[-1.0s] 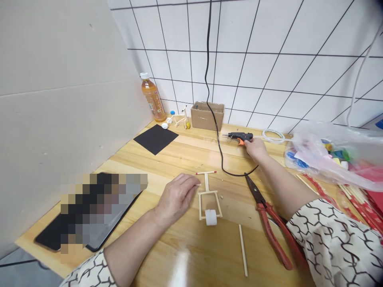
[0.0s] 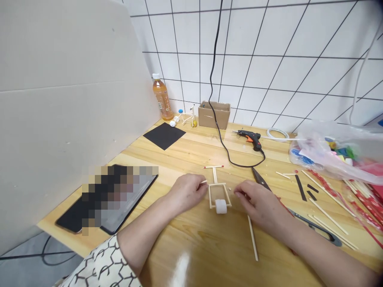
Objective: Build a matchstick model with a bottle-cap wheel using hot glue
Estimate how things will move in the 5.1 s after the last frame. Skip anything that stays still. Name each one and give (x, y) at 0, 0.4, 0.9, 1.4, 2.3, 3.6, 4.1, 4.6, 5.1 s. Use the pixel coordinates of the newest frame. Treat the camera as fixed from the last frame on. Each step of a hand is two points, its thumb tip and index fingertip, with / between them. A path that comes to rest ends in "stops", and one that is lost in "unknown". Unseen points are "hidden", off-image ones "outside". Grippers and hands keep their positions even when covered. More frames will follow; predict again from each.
short wooden stick: (203, 182) (205, 186) (204, 184) (203, 182) (220, 171) (228, 175) stops
left hand: (206, 185)/(202, 194) (209, 189)/(201, 198) (209, 188)/(200, 196) (207, 186)/(200, 194) (224, 174)/(234, 166) (215, 185)/(219, 179) (213, 184)/(221, 177) (215, 185)/(221, 179) (219, 181)/(222, 177)
right hand: (238, 193)/(235, 199) (236, 199)/(232, 206) (234, 201)/(229, 207) (233, 200)/(229, 207) (232, 186)/(225, 179) (222, 179)/(219, 180) stops

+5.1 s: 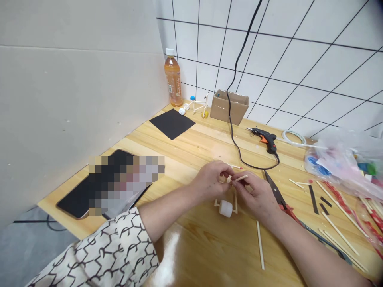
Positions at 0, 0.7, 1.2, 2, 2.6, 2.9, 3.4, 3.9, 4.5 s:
short wooden stick: (240, 178) (239, 178) (239, 178) (249, 174) (255, 186) (260, 200) (263, 207) (262, 211) (255, 219)
left hand: (231, 184)/(236, 180) (223, 185)/(230, 181) (222, 185)/(230, 183) (224, 183)/(229, 178) (239, 191)/(240, 180) (217, 200)/(217, 200) (212, 207)/(217, 209) (209, 204)/(212, 208) (206, 205)/(210, 209)
right hand: (235, 181)/(231, 183) (234, 180)/(230, 181) (233, 181)/(229, 181) (244, 175)/(241, 176) (250, 188)/(242, 185) (269, 212)/(254, 209) (270, 216)/(259, 212) (270, 217)/(258, 215) (265, 215)/(259, 219)

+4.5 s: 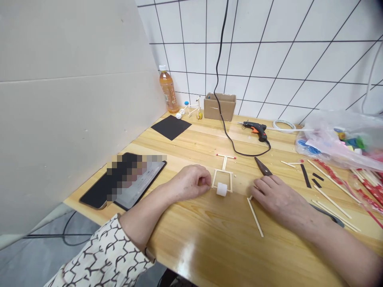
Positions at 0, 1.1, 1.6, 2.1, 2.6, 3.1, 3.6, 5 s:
short wooden stick: (251, 197) (232, 182) (217, 178) (216, 181) stops
long wooden stick: (256, 217) (257, 231) stops
right hand: (259, 191)/(254, 196) (233, 183)/(230, 165) (221, 180)/(214, 175) (221, 181)/(214, 179) (222, 184)/(213, 180) (222, 184)/(213, 181) stops

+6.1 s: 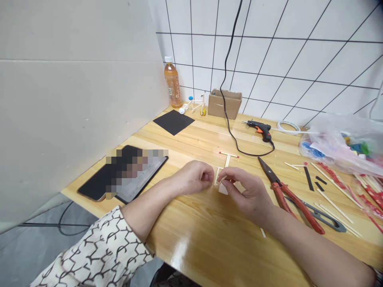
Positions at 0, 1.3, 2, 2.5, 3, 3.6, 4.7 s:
short wooden stick: (221, 180) (222, 180) (221, 180) (221, 180) (240, 177) (238, 180) (237, 179)
right hand: (228, 182)/(219, 180) (227, 183)/(218, 182) (228, 183)/(218, 182) (227, 183)/(218, 181) (244, 176)/(241, 171) (241, 180)/(236, 179) (241, 179)/(236, 178)

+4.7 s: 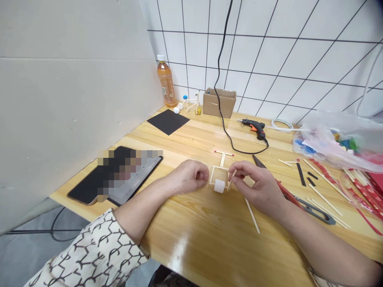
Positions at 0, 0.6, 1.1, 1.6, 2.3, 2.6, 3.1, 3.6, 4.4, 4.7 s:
short wooden stick: (231, 177) (234, 176) (232, 173) (226, 183) (213, 166) (212, 164) (213, 167) (211, 166) (208, 161) (209, 161)
red-handled pliers: (282, 191) (282, 191) (282, 191) (282, 191) (271, 175) (270, 179) (288, 185) stops
left hand: (202, 183)/(206, 185) (205, 185)/(212, 180) (215, 178)/(215, 174) (228, 183)/(226, 186) (221, 167)/(223, 168) (220, 166)/(223, 166) (221, 169)/(223, 169) (219, 167)/(222, 169) (217, 163)/(218, 164) (217, 163)/(219, 164)
right hand: (235, 177)/(230, 176) (238, 174)/(234, 170) (237, 174)/(232, 172) (235, 188)/(228, 185) (265, 188)/(261, 179) (273, 192)/(263, 181) (286, 186)/(285, 185) (266, 138)/(270, 138) (255, 132)/(260, 136) (257, 130)/(260, 134)

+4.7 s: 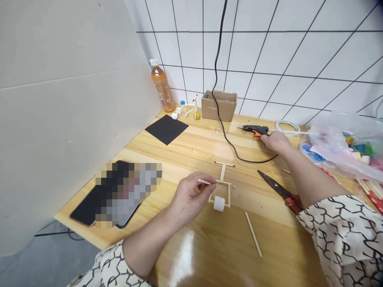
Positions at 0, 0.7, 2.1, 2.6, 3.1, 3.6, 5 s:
short wooden stick: (206, 182) (207, 183) (207, 183) (207, 183) (207, 183) (208, 183) (214, 174)
left hand: (215, 184)/(217, 185) (215, 186)/(217, 185) (214, 185)/(217, 185) (215, 185)/(216, 185) (214, 185)/(216, 185) (215, 186)/(217, 186) (218, 178)/(222, 178)
right hand: (260, 136)/(263, 139) (255, 205)/(239, 194) (247, 228)/(228, 210) (246, 228)/(227, 210) (244, 226)/(227, 210) (244, 227)/(227, 211) (270, 181)/(265, 174)

